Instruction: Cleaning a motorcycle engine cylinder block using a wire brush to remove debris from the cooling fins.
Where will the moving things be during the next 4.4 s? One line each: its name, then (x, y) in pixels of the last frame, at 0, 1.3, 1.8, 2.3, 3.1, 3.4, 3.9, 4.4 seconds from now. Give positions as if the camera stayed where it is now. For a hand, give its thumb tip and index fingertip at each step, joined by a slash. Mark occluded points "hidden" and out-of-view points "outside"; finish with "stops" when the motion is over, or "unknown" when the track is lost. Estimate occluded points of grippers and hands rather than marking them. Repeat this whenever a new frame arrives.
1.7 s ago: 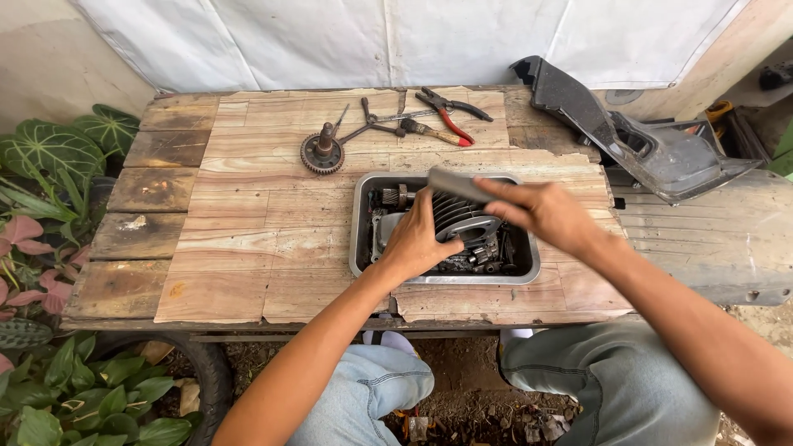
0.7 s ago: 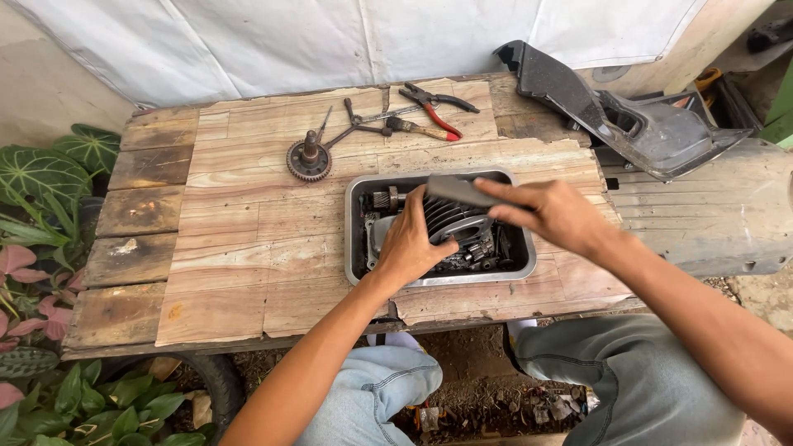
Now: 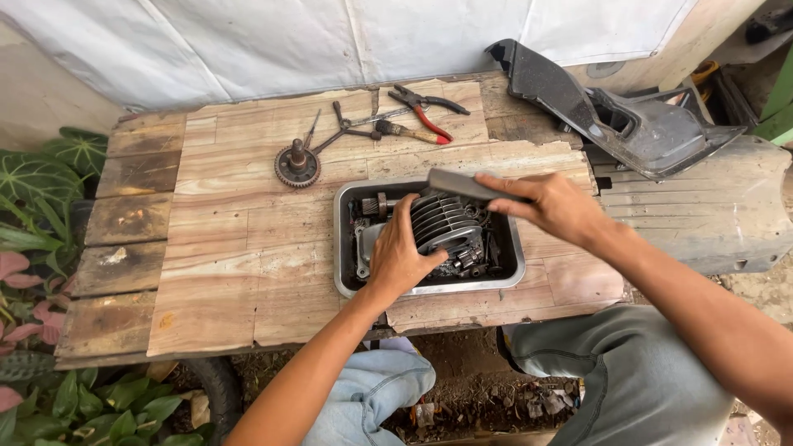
gray wire brush: (476, 187) (452, 196) (457, 198) (439, 202) (438, 217) (455, 197) (447, 225) (463, 205)
right hand: (493, 209)/(476, 181) (470, 217)/(452, 189) (475, 215)/(458, 196) (457, 220)/(439, 197) (459, 233)/(439, 207) (473, 217)/(453, 191) (468, 244)/(448, 217) (485, 225)/(467, 198)

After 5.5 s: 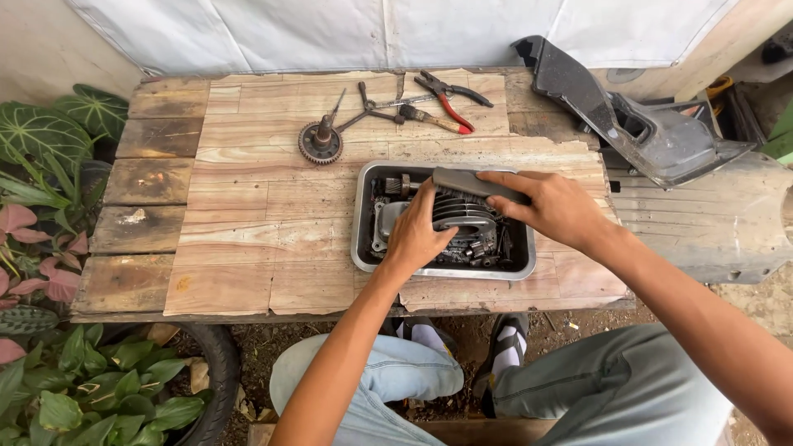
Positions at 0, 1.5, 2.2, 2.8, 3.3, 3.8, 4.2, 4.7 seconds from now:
gray wire brush: (481, 186) (504, 240) (520, 239) (476, 193) (493, 222) (483, 205) (471, 189) (493, 218)
left hand: (453, 226)/(440, 174) (471, 234)/(441, 174) (472, 236)/(447, 183) (463, 237)/(437, 178) stops
right hand: (493, 205)/(484, 178) (519, 290)/(527, 243) (526, 290)/(534, 246) (479, 232)/(489, 197) (499, 269)/(506, 231) (492, 252)/(504, 211) (478, 228)/(481, 191) (499, 263)/(505, 222)

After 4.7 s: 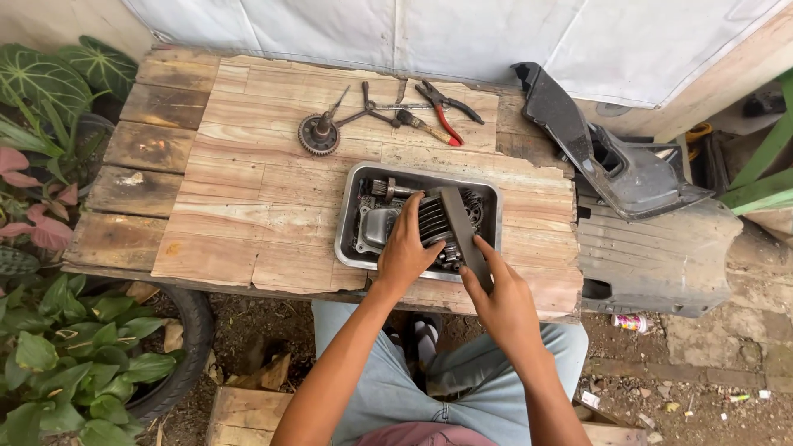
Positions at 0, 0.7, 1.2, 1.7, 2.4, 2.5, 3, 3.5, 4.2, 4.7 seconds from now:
gray wire brush: (463, 233) (463, 235) (468, 246) (456, 219) (462, 208) (477, 209) (459, 214) (454, 200) (452, 202) (448, 207)
right hand: (462, 273)/(474, 238) (461, 275)/(472, 241) (465, 292)/(477, 254) (455, 256)/(468, 224) (463, 239)/(472, 209) (476, 245)/(487, 214) (458, 252)/(468, 221) (452, 231)/(463, 203) (451, 237)/(464, 207) (448, 241)/(457, 209)

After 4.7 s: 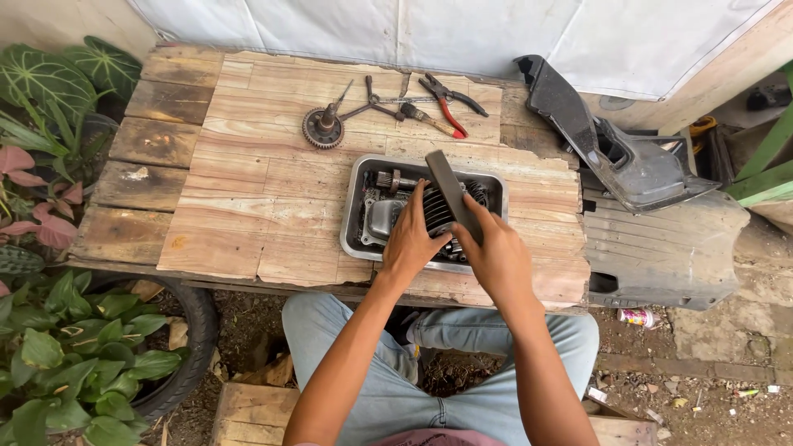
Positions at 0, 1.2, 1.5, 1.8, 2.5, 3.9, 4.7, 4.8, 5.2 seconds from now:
gray wire brush: (454, 196) (470, 225) (459, 191) (473, 239) (448, 206) (458, 171) (447, 204) (445, 225) (461, 188)
right hand: (454, 229)/(463, 198) (467, 262)/(479, 231) (459, 223)/(467, 195) (473, 275)/(482, 243) (472, 227)/(463, 202) (475, 190)/(486, 174) (466, 219)/(477, 201) (467, 239)/(474, 217) (478, 206)/(486, 190)

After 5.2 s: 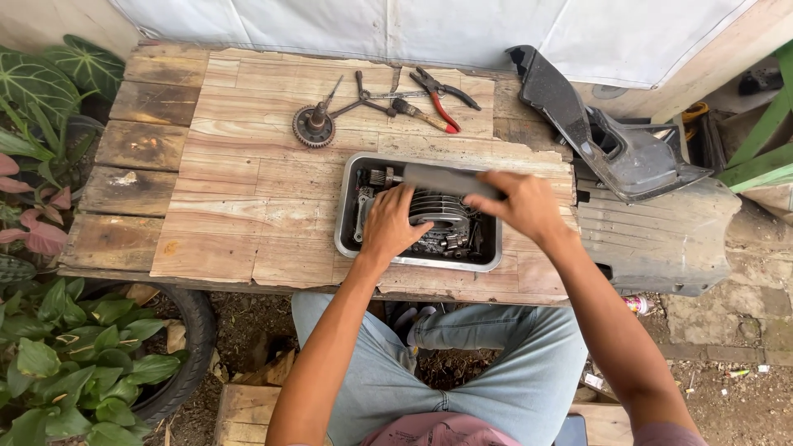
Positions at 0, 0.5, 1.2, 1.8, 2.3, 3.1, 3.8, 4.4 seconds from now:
gray wire brush: (452, 182) (446, 171) (444, 172) (452, 170) (452, 209) (448, 181) (435, 207) (442, 177)
right hand: (471, 200)/(478, 183) (460, 189)/(469, 172) (460, 187)/(468, 169) (468, 188)/(476, 173) (470, 223)/(477, 203) (463, 199)/(471, 185) (457, 212)/(458, 192) (457, 193)/(463, 176)

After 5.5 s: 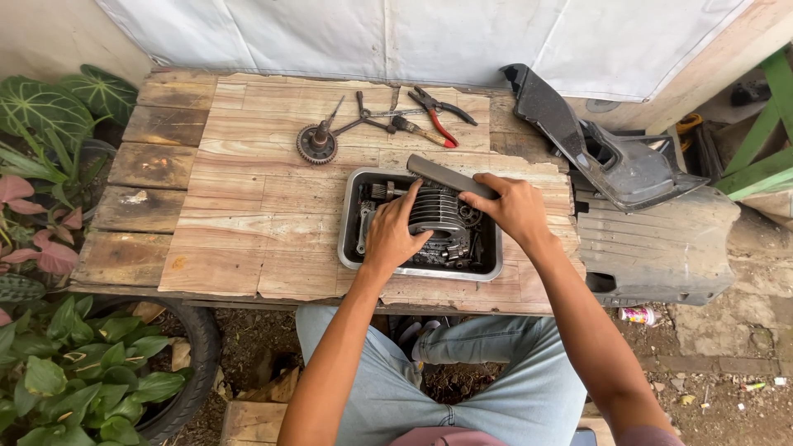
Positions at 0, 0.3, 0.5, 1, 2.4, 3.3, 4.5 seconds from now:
gray wire brush: (452, 180) (444, 218) (444, 190) (444, 196) (447, 203) (451, 230) (443, 225)
right hand: (466, 199)/(476, 183) (463, 232)/(470, 212) (462, 206)/(469, 189) (460, 213)/(467, 196) (448, 251)/(457, 213) (449, 278)/(460, 236) (445, 275)/(453, 233)

